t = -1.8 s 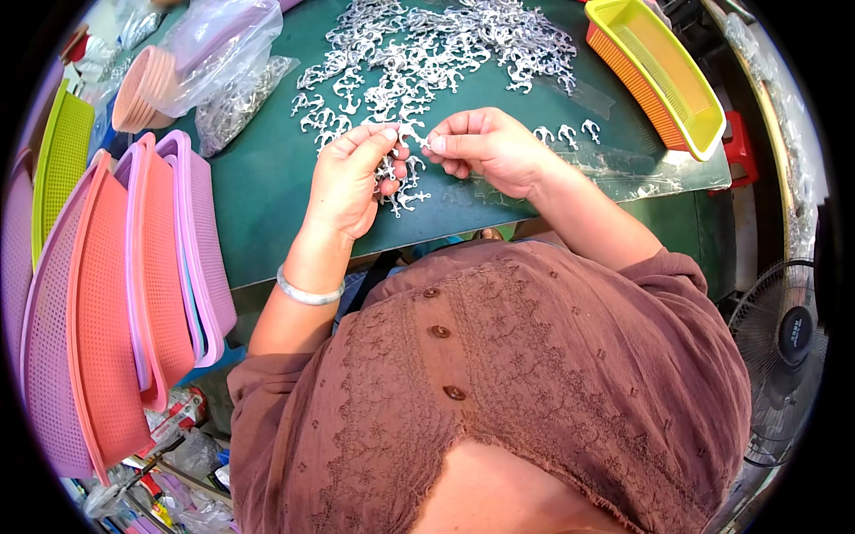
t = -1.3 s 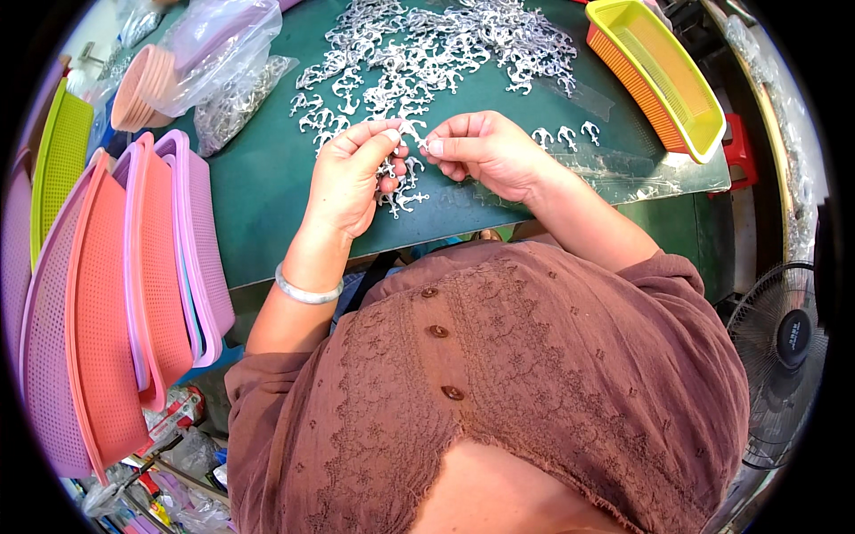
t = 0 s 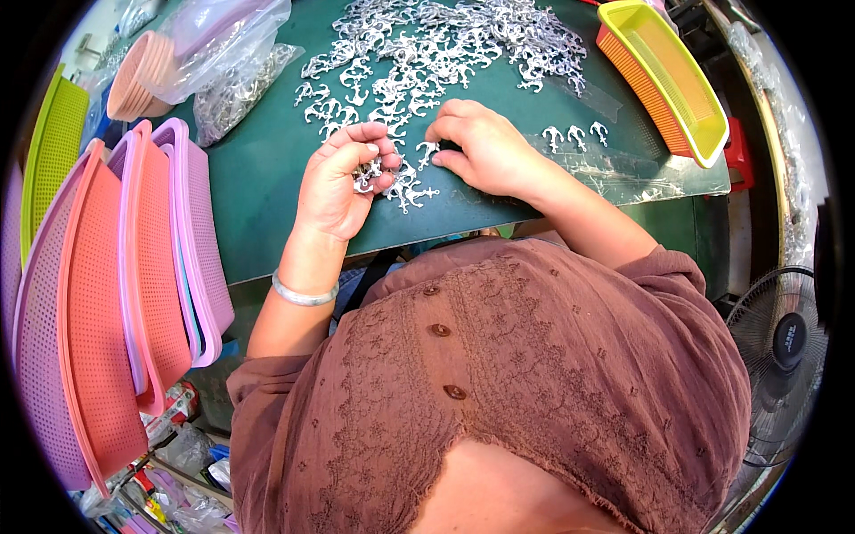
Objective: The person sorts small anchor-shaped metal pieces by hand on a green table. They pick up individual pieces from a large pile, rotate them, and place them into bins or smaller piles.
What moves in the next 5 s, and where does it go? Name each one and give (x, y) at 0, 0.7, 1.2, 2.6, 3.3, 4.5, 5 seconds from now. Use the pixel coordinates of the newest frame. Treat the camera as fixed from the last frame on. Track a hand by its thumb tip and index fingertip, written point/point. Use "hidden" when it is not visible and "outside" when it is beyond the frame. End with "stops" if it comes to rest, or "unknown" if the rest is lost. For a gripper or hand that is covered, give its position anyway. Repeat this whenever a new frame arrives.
handful of metal anchors: (367, 172) (392, 178) (377, 175) (391, 190) (385, 172) (405, 157) hidden
small silver anchor: (427, 154) (422, 136) (404, 140) hidden hidden hidden hidden
left hand: (373, 145)/(381, 132) (406, 141)/(414, 152) (380, 139)/(392, 145) (397, 152)/(411, 138) (388, 132)/(401, 121) (379, 167)/(381, 149) (417, 143)/(419, 142)

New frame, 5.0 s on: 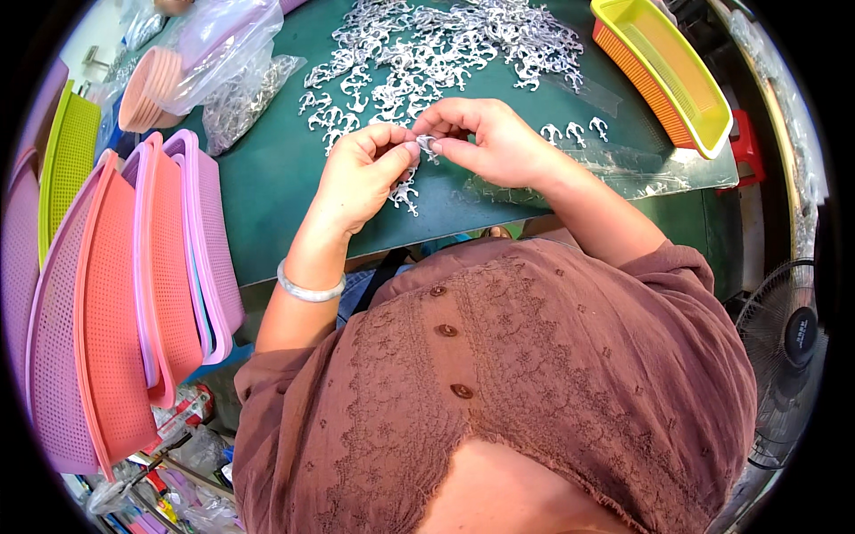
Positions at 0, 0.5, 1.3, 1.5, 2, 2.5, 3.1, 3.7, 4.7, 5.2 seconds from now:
small silver anchor: (426, 144) (420, 137) (408, 140) (403, 146) (353, 170) hidden hidden hidden hidden hidden
left hand: (414, 146)/(418, 145) (404, 138)/(410, 135) (382, 136)/(404, 126) (377, 141)/(396, 130) (345, 152)/(361, 145) (383, 168)/(386, 158) (385, 173)/(383, 166) (383, 153)/(388, 145) (409, 151)/(415, 162) (416, 136)/(426, 141)
right hand: (438, 144)/(424, 132) (440, 147)/(432, 159) (431, 149)/(426, 150) (426, 151)/(420, 154) (424, 165)/(422, 155) (425, 158)/(416, 150) (421, 175)/(403, 167) (427, 141)/(425, 138) (436, 131)/(435, 123) (447, 135)/(442, 127)

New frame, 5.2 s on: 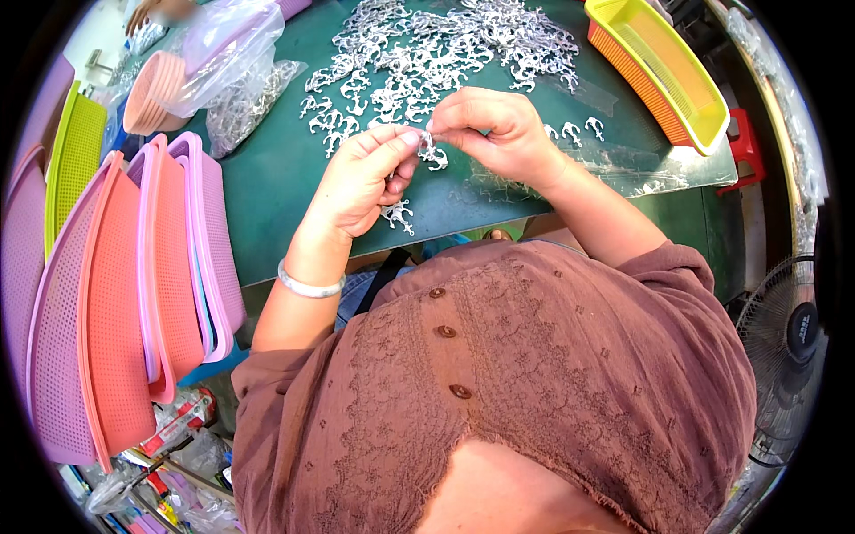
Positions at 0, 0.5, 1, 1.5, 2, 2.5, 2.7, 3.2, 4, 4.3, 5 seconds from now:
handful of metal anchors: hidden hidden hidden (394, 161) (379, 172) hidden hidden hidden (384, 169) (346, 168) (364, 184)
small silver anchor: (434, 158) (434, 158) (434, 158) (434, 158) (435, 157) (428, 141) (418, 126) (423, 121) (405, 138) hidden hidden
small silver anchor: (399, 216) (399, 216) (399, 216) (399, 216) (399, 216) (399, 216) (399, 216) (399, 216) (399, 216) (399, 216) (404, 191)
left hand: (413, 138)/(423, 142) (408, 131)/(410, 131) (407, 135)/(415, 130) (395, 128)/(415, 120) (389, 138)/(394, 139) (417, 143)/(421, 145) (403, 129)/(408, 130) (405, 132)/(411, 131) (382, 126)/(408, 130) (337, 135)/(356, 137) (373, 159)/(383, 151)
right hand: (443, 136)/(438, 128) (444, 140)/(433, 152) (443, 142)/(439, 154) (439, 145)/(434, 144) (449, 166)/(445, 153) (437, 130)/(431, 132) (435, 137)/(423, 144) (435, 141)/(427, 152) (425, 149)/(424, 153) (417, 225)/(418, 193) (430, 181)/(425, 177)

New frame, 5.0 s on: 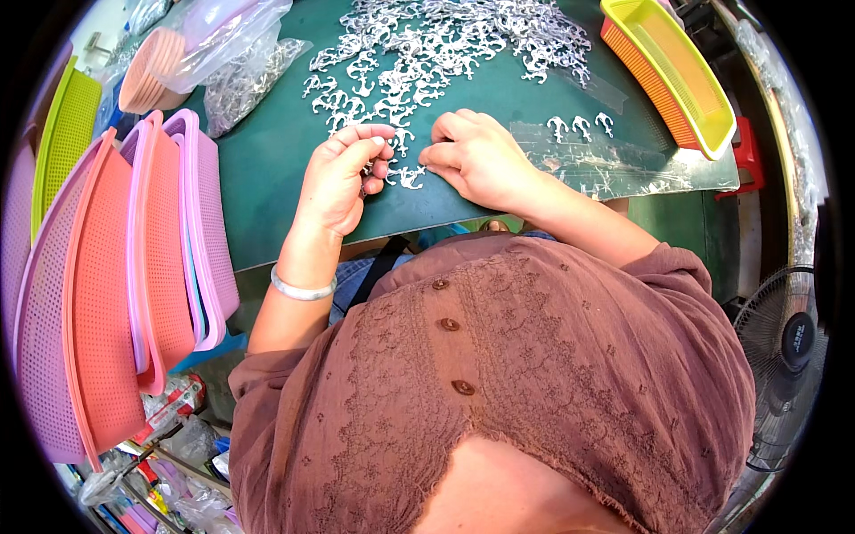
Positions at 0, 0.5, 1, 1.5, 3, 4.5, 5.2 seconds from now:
handful of metal anchors: (367, 167) (378, 178) hidden hidden (344, 172) (341, 166) (378, 166)
small silver anchor: (409, 176) (413, 140) (419, 135) (419, 131) hidden hidden hidden
left hand: (378, 142)/(389, 134) (392, 141)/(399, 141) (396, 131)/(405, 134) (397, 127)/(406, 129) (343, 140)/(353, 133) (335, 138)/(348, 129) (381, 128)/(389, 134)
right hand: (436, 166)/(431, 162) (443, 138)/(443, 134) (440, 125)/(433, 140) (441, 124)/(436, 138) (423, 156)/(422, 151) (413, 157)/(419, 148) (431, 141)/(436, 135)

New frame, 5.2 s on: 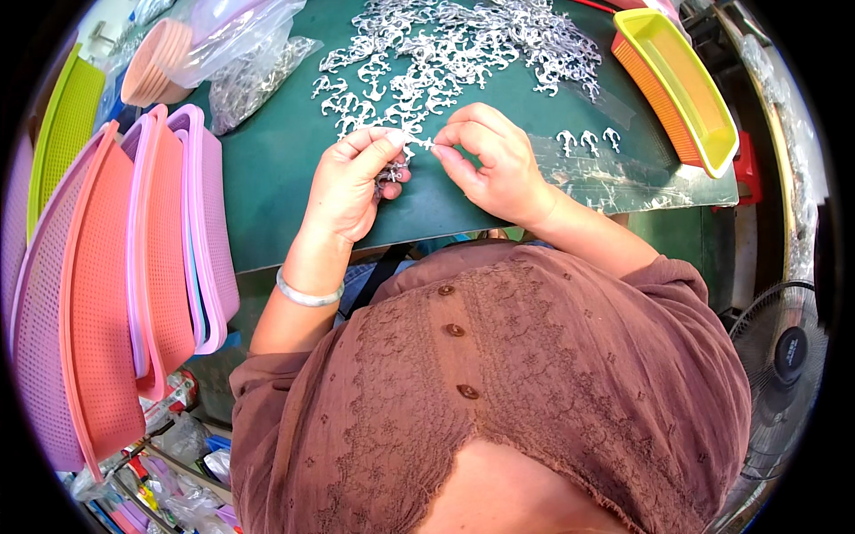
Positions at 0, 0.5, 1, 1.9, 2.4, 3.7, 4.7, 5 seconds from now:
handful of metal anchors: (389, 174) (389, 175) (334, 167) (387, 184) (384, 175) hidden hidden hidden
small silver anchor: hidden hidden (397, 156) (419, 147) (424, 151) hidden hidden hidden
left hand: (394, 134)/(401, 142) (394, 135)/(413, 133) (323, 138)/(337, 139) (394, 151)/(399, 156) (400, 152)/(402, 146) outside (394, 135)/(377, 89) (394, 154)/(388, 120)
right hand: (444, 150)/(449, 145) (442, 136)/(436, 143) (412, 171)/(416, 158) (431, 138)/(427, 146) (442, 146)/(434, 142) (463, 120)/(456, 114) (453, 100)/(426, 67) (457, 118)/(434, 92)

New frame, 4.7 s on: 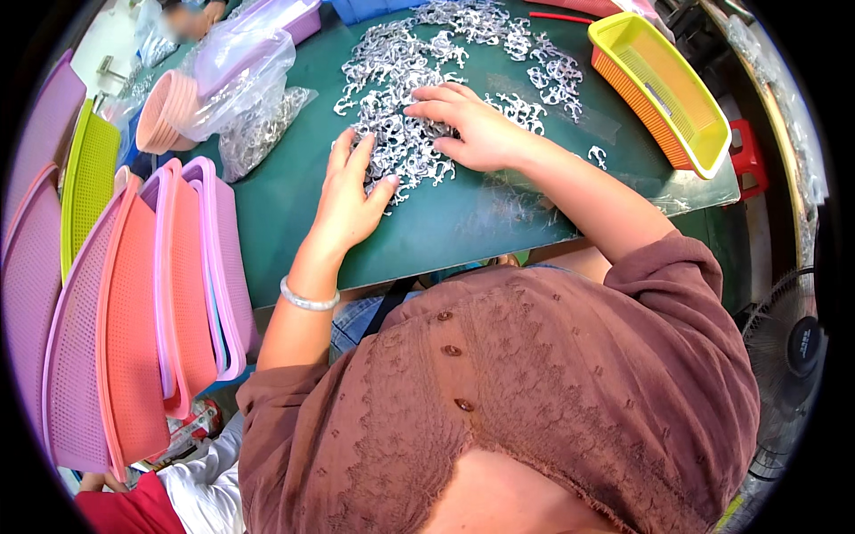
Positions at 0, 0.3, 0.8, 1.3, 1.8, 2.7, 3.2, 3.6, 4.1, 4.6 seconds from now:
large pile of metal anchors: (421, 91) (415, 103) (407, 109) (417, 113) stops
small silver anchor: hidden hidden hidden (417, 145) (416, 156) (418, 164) (416, 166) hidden hidden hidden
small silver anchor: hidden hidden hidden hidden hidden hidden hidden (435, 192) (425, 170) (423, 160)
left hand: (388, 177)/(369, 135) (388, 195)/(381, 164) (389, 188)/(384, 166) (402, 175)/(401, 163) (402, 164)/(409, 173) (392, 155)/(405, 160) (388, 158)/(405, 149) (381, 171)/(389, 166) (415, 180)/(418, 175) (405, 161)/(409, 160)
right hand: (439, 139)/(411, 110) (444, 157)/(419, 133) (432, 160)/(421, 148) (426, 137)/(423, 139) (428, 140)/(425, 147) (440, 169)/(438, 179) (436, 172)/(433, 172) (450, 201)/(440, 181) (438, 163)/(428, 165) (437, 170)/(425, 182)

